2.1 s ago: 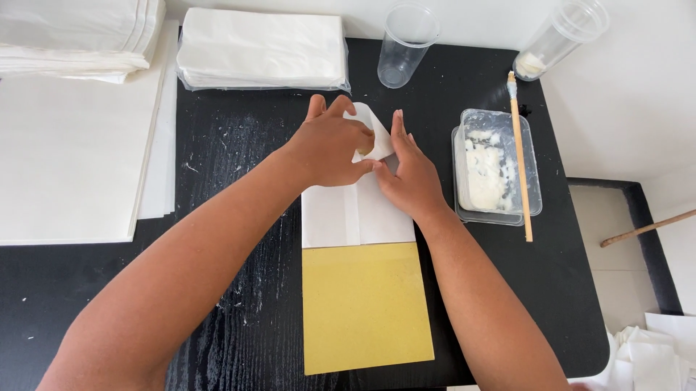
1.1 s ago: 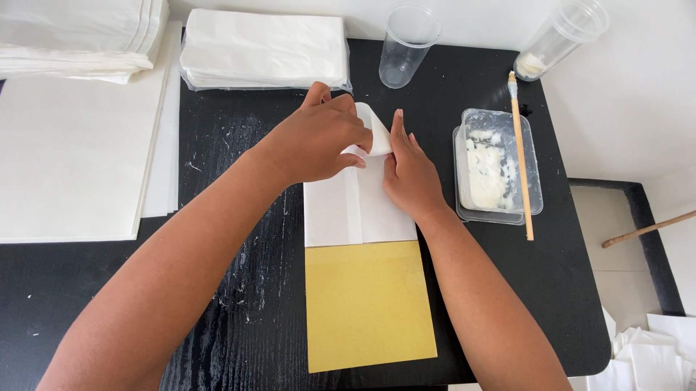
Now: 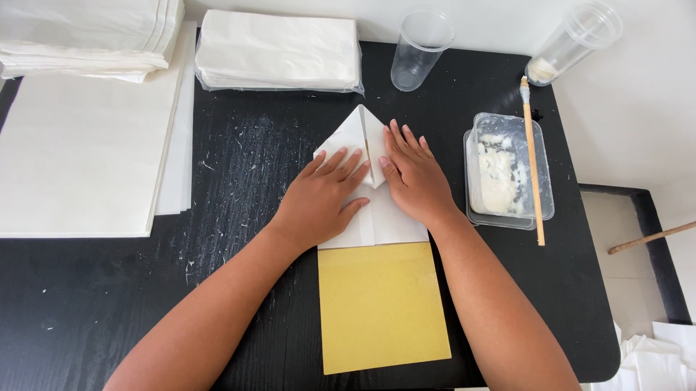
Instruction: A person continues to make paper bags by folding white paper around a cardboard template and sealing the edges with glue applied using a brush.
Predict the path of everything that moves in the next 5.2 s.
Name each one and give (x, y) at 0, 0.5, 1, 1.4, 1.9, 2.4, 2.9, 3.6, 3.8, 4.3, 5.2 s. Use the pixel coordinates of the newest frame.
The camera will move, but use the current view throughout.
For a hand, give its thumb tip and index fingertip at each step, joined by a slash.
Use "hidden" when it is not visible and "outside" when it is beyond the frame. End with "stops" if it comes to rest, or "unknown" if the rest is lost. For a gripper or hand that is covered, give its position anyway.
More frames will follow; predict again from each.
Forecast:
white paper bag: (369, 187) (369, 187) (369, 188) (368, 191) (366, 187) (369, 197) (370, 192) (349, 172) stops
left hand: (367, 201)/(368, 165) (369, 214)/(373, 184) (366, 215)/(369, 187) (356, 207)/(364, 193) (364, 176)/(361, 142) (383, 198)/(387, 129) (382, 199)/(389, 129) (358, 183)/(362, 111) (359, 184)/(363, 113) (358, 179)/(364, 116) (362, 153)/(357, 105)
right hand: (381, 157)/(384, 130) (378, 160)/(384, 130) (367, 172)/(379, 134) (362, 184)/(380, 135) (360, 189)/(378, 134) (376, 166)/(385, 128) (384, 164)/(387, 135) (375, 166)/(384, 136) (355, 190)/(351, 167) (354, 190)/(349, 169) (352, 196)/(348, 172)

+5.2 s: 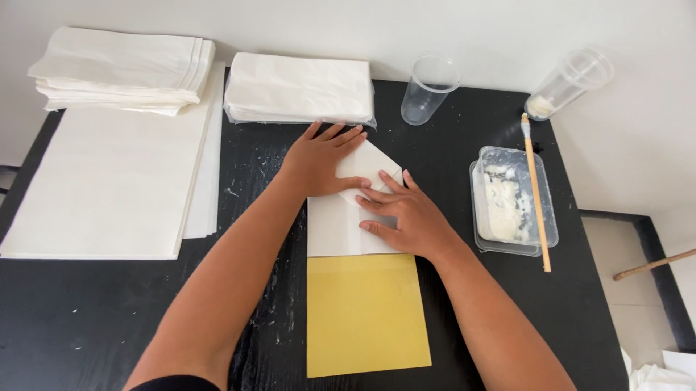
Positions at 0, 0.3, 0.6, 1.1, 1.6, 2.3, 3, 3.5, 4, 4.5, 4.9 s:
white paper bag: (357, 200) (357, 198) (360, 200) (363, 201) (361, 209) (361, 212) (358, 211) (356, 212) (344, 206) (349, 198) (359, 218)
yellow cardboard template: (365, 313) (365, 313) (365, 313) (365, 313) (365, 313) (365, 313) (365, 313) (344, 322) (331, 318) (340, 308) (369, 321)
left hand: (368, 183)/(363, 137) (372, 190)/(367, 142) (334, 196)/(361, 167) (337, 189)/(358, 178) (347, 211)/(373, 176) (364, 197)/(366, 183) (352, 194)/(352, 181) (351, 190)/(349, 182) (342, 168)/(324, 135) (334, 188)/(321, 137) (343, 204)/(340, 168)
right hand: (359, 224)/(355, 201) (370, 205)/(364, 197) (380, 202)/(369, 191) (372, 204)/(366, 200) (366, 212)/(360, 209) (365, 177)/(365, 177) (358, 179)/(362, 173) (369, 170)/(390, 169) (350, 175)/(375, 162) (357, 173)/(377, 149) (350, 181)/(373, 165)

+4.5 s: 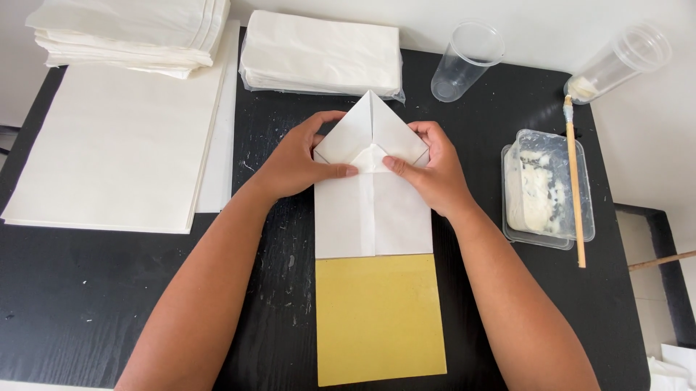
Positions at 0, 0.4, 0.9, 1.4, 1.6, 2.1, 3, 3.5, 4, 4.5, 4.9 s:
white paper bag: (372, 185) (382, 207) (365, 229) (362, 224) (361, 225) (366, 213) (379, 214) stops
yellow cardboard template: (378, 317) (408, 331) (418, 346) (412, 347) (411, 346) (406, 340) (410, 334) (411, 332) (405, 331) stops
left hand: (358, 174)/(345, 116) (368, 192)/(364, 151) (369, 158)/(366, 150) (368, 155)/(362, 150) (369, 148)/(369, 141) (366, 150)/(364, 142) (374, 160)/(387, 144) (374, 152)/(377, 139) (375, 169)/(387, 151) (379, 176)/(383, 164) (375, 170)/(382, 145)
right hand: (382, 158)/(404, 132) (375, 166)/(399, 150) (348, 193)/(369, 151) (349, 183)/(375, 136) (350, 182)/(376, 132) (361, 172)/(387, 121) (376, 163)/(397, 115) (380, 159)/(396, 109) (380, 153)/(400, 112) (388, 157)/(398, 115) (391, 151)/(395, 114)

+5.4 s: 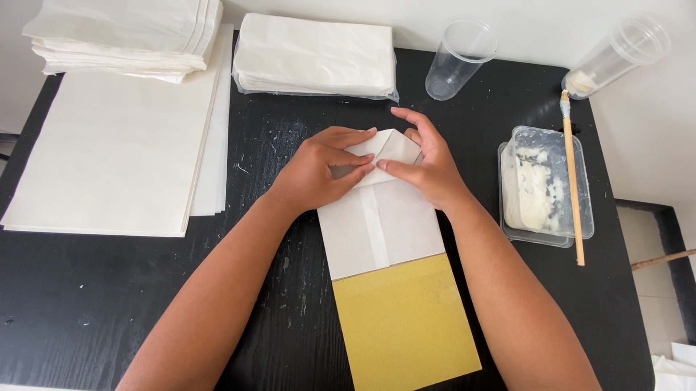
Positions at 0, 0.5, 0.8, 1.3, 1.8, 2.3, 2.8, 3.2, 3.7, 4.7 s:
white paper bag: (376, 204) (375, 200) (376, 203) (363, 224) (377, 210) (381, 184) (385, 189) (384, 191) (378, 196) (384, 197)
yellow cardboard template: (405, 321) (400, 319) (401, 322) (411, 333) (414, 326) (380, 307) (390, 294) stops
wooden glue brush: (572, 177) (572, 177) (572, 177) (572, 177) (572, 177) (572, 177) (572, 177) (572, 177) (572, 171) outside
left hand: (371, 170)/(376, 158) (370, 163)/(358, 139) (373, 165)/(365, 135) (359, 156)/(359, 157) (355, 152)/(354, 149) (376, 178)/(368, 150) (368, 175)/(369, 154) (368, 173)/(368, 153) (366, 174)/(366, 155) (371, 178)/(370, 160)
right hand: (380, 164)/(392, 109) (377, 160)/(399, 106) (378, 152)/(392, 109) (354, 177)/(370, 122) (371, 163)/(396, 120) (409, 128)/(418, 118) (424, 143)/(428, 120) (618, 164)/(613, 135) (572, 176)/(553, 167) (646, 157)/(640, 163)

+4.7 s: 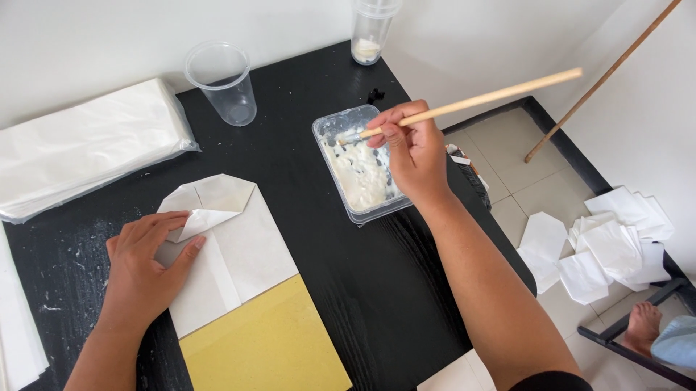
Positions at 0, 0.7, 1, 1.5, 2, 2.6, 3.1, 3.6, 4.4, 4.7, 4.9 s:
white paper bag: (226, 252) (224, 253) (223, 251) (224, 252) (224, 251) (226, 245) (224, 249) (218, 251) (215, 237) stops
wooden glue brush: (460, 105) (420, 99) (412, 89) (403, 90) (421, 88) (421, 82) (430, 75) (450, 93) (265, 143) stops
left hand: (199, 243)/(191, 226) (199, 242)/(191, 226) (198, 242)/(190, 224) (196, 243)/(190, 225) (197, 243)/(189, 223) (197, 240)/(172, 206) (204, 248)/(179, 208) (222, 251)/(206, 203) (282, 252)/(258, 218) stops
right hand: (387, 121)/(389, 125) (362, 148)/(366, 136) (362, 144)/(365, 128) (358, 142)/(365, 130) (369, 131)/(376, 120) (374, 130)/(379, 117) (383, 125)/(387, 105) (405, 104)/(417, 86) (226, 187)/(228, 163) stops

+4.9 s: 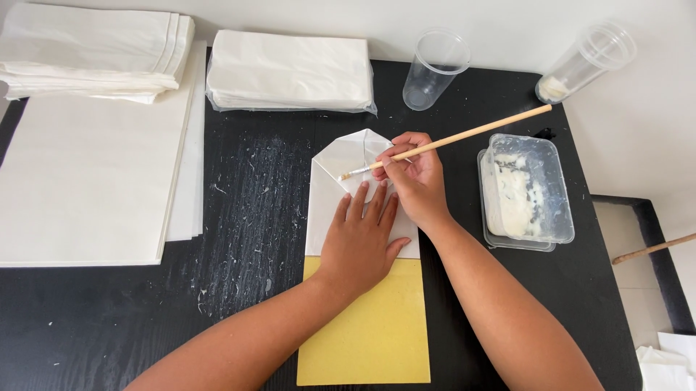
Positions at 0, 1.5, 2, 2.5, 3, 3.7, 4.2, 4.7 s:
wooden glue brush: (445, 141) (462, 129) (465, 130) (446, 136) (450, 130) (465, 134) (459, 127) (464, 125)
left hand: (408, 240)/(394, 199) (407, 238)/(389, 206) (407, 239)/(390, 206) (407, 238)/(390, 205) (407, 238)/(390, 205) (407, 242)/(403, 214) (338, 191)/(357, 176) (338, 194)/(359, 187)
right hand: (384, 162)/(397, 144) (394, 166)/(404, 144) (394, 165)/(403, 139) (381, 160)/(392, 136) (387, 169)/(397, 139) (411, 151)/(425, 132) (406, 152)/(418, 134) (405, 156)/(418, 136)

